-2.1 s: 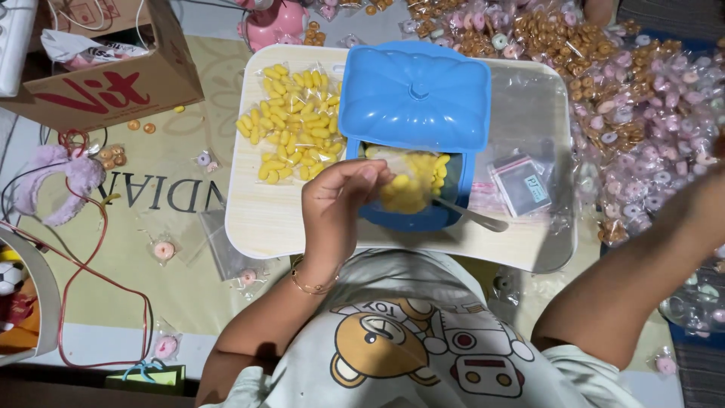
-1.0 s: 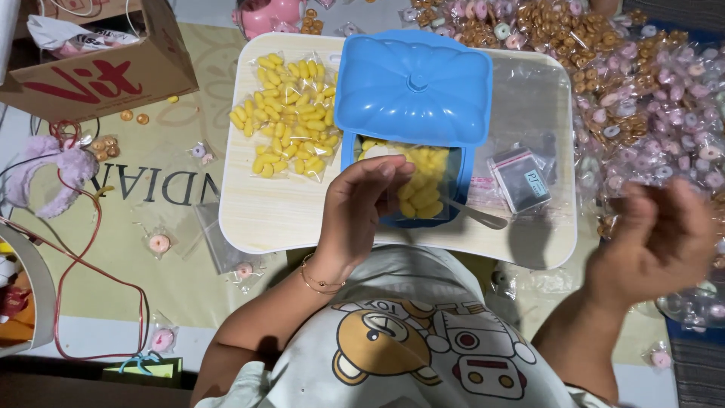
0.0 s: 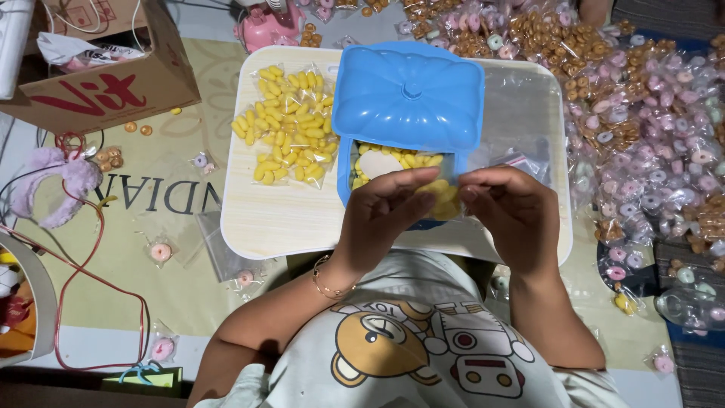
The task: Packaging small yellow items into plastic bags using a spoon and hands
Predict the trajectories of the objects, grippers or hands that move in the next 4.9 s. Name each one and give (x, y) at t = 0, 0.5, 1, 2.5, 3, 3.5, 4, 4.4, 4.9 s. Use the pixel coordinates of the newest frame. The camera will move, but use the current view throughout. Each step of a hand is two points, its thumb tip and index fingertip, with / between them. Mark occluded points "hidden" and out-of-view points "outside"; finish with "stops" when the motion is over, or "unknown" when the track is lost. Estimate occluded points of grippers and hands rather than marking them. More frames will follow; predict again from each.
small clear bag of yellow pieces: (442, 199) (440, 195) (437, 206) (449, 210) (461, 221) (442, 187) (396, 176) (293, 93) (304, 103)
left hand: (436, 199)/(436, 170) (425, 184)/(433, 167) (414, 176)/(430, 172) (416, 196)/(416, 179) (441, 206)/(452, 190) (437, 197)/(438, 197) (374, 181)/(376, 167) (291, 115)/(293, 99) (316, 222)/(322, 210)
right hand: (462, 195)/(464, 178) (465, 190)/(468, 173) (463, 199)/(465, 198) (464, 198)/(472, 195) (479, 195)/(482, 191) (452, 204)/(470, 187) (469, 202)/(466, 187) (579, 213)/(571, 196) (611, 210)/(609, 200)

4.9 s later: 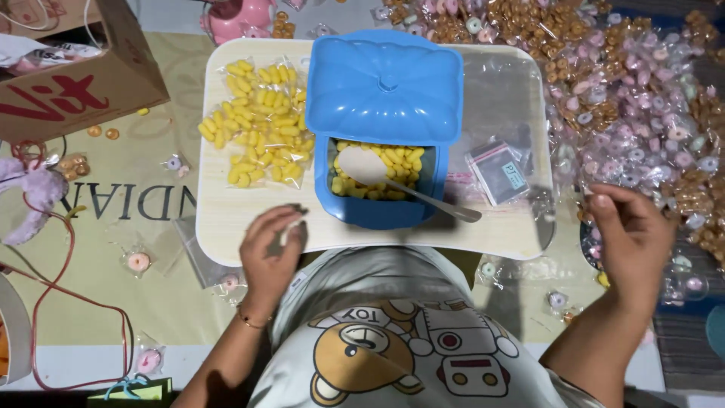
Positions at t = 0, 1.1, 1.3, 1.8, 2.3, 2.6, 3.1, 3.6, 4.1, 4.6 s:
small clear zip bag: hidden (458, 163) (458, 164) (549, 144) (444, 230) (413, 199) (413, 206) (414, 210) (414, 216) (410, 190)
left hand: (295, 225)/(301, 213) (458, 249)/(462, 213) (459, 251)/(458, 206) (474, 263)/(472, 203) (451, 253)/(452, 198) (407, 201)/(403, 194) (414, 195)/(417, 186) (415, 200)/(405, 194) (372, 186)/(431, 175) (397, 180)/(398, 181)
right hand: (597, 197)/(594, 187) (472, 162)/(465, 167) (474, 159)/(468, 165) (563, 138)/(556, 142) (458, 220)/(459, 231) (447, 204)/(430, 172) (424, 199)/(430, 196) (427, 201)/(430, 198) (432, 199)/(436, 196) (440, 195)/(429, 171)

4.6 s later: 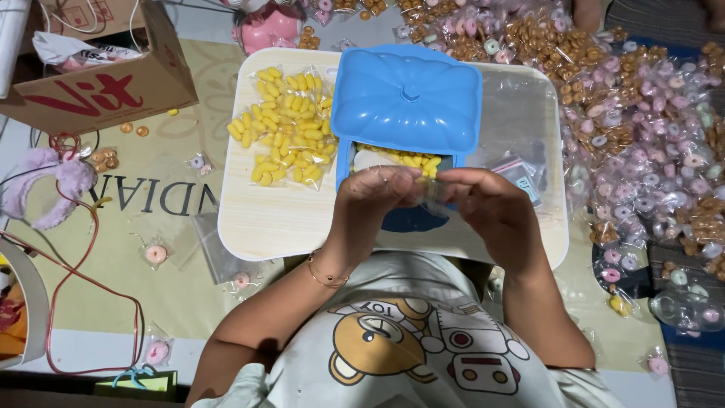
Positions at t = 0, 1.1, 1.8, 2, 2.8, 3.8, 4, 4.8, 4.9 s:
small clear zip bag: (428, 193) (325, 151) (354, 170) (358, 172) (366, 174) stops
long white plastic spoon: (374, 161) (422, 196) (463, 200) (450, 203) (451, 177) (479, 177) (475, 180) (448, 183) (444, 183)
left hand: (417, 182)/(417, 184) (311, 164)/(310, 157) (337, 173)/(335, 169) (344, 175)/(341, 171) (350, 177)/(349, 170) stops
right hand: (457, 198)/(447, 177) (470, 245)/(473, 215) (515, 228)/(516, 223) (502, 211)/(490, 211) (489, 191)/(471, 188) (545, 167)/(524, 175) (536, 170)/(518, 178) (484, 189)/(472, 189) (481, 187)/(470, 187)

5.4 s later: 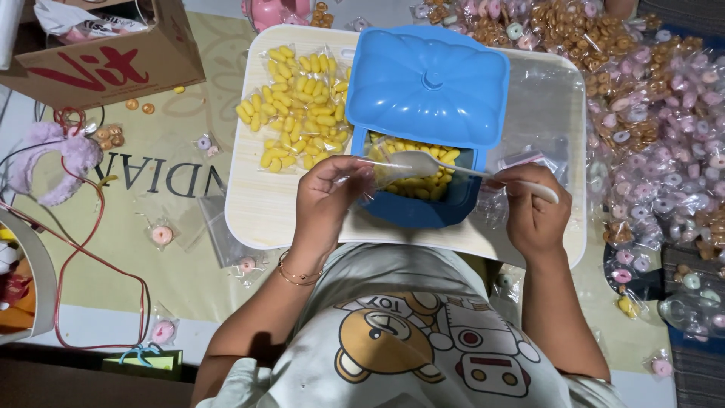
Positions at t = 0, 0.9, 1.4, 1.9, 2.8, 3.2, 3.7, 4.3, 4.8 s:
small clear zip bag: (383, 168) (381, 168) (378, 167) (378, 167) (413, 177) (417, 176) (413, 185) (412, 180) (357, 147)
long white plastic spoon: (470, 171) (489, 166) (477, 159) (482, 165) (557, 165) (535, 206) (564, 187) (567, 185) (473, 180)
left hand: (368, 173)/(366, 165) (366, 170)/(364, 164) (362, 168)/(361, 161) (361, 166)/(359, 158) (404, 180)/(407, 147) (404, 171)/(413, 146) (402, 176)/(411, 164) (391, 174)/(407, 154) (325, 154)/(338, 137)
right hand: (522, 178)/(503, 176) (562, 154)/(538, 160) (537, 140)/(515, 150) (547, 141)/(525, 153) (679, 173)/(659, 175) (641, 288)/(593, 263) (689, 225)/(626, 201) (703, 221)/(650, 200) (518, 194)/(502, 199)

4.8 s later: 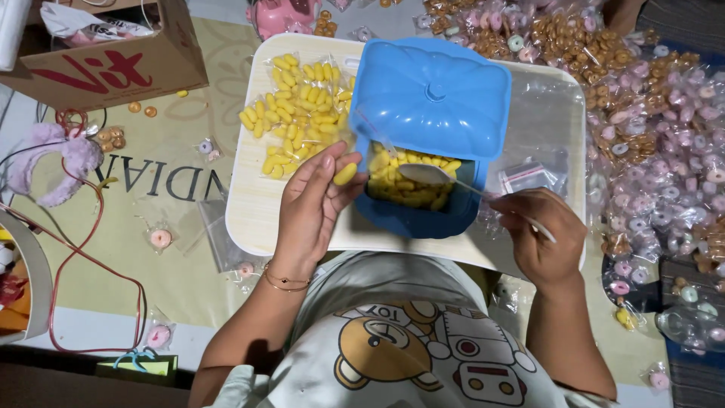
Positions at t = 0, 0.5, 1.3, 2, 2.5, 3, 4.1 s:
small clear zip bag: (360, 156) (368, 161) (370, 163) (374, 164) (380, 162) (389, 173) (426, 175)
long white plastic spoon: (476, 192) (449, 190) (461, 184) (486, 181) (501, 193) (548, 192) (538, 200)
left hand: (328, 162)/(342, 146) (338, 164)/(350, 150) (342, 166)/(354, 151) (343, 166)/(354, 152) (356, 173)/(356, 148) (366, 176)/(366, 183) (410, 192)/(408, 166)
right hand: (520, 206)/(504, 211) (475, 207)/(470, 207) (509, 180)/(491, 184) (548, 168)/(528, 177) (569, 178)/(547, 189) (640, 189)/(623, 198) (616, 250)/(597, 235)

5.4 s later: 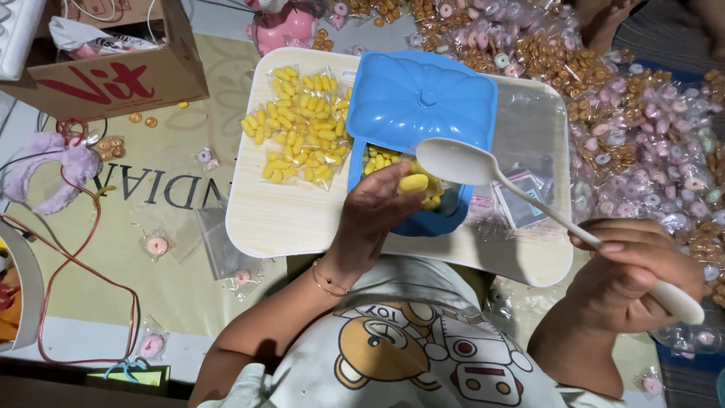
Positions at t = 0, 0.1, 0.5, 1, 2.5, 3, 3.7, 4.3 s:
small clear zip bag: (416, 179) (413, 175) (411, 178) (408, 185) (398, 185) (342, 159) (348, 163) (354, 167)
long white plastic spoon: (542, 206) (548, 208) (549, 209) (555, 213) (541, 207) (521, 214) (451, 192) (446, 193)
left hand: (417, 198)/(413, 165) (416, 196)/(412, 164) (414, 194)/(416, 164) (418, 200)/(410, 168) (402, 184)/(412, 166) (327, 155)/(340, 145) (320, 157)/(342, 146) (333, 163)/(349, 152)
right hand: (637, 271)/(607, 246) (657, 278)/(614, 248) (650, 256)/(615, 244) (646, 243)/(624, 244) (637, 230)/(611, 224) (595, 240)/(571, 228) (481, 218)/(474, 218) (473, 220)/(469, 218)

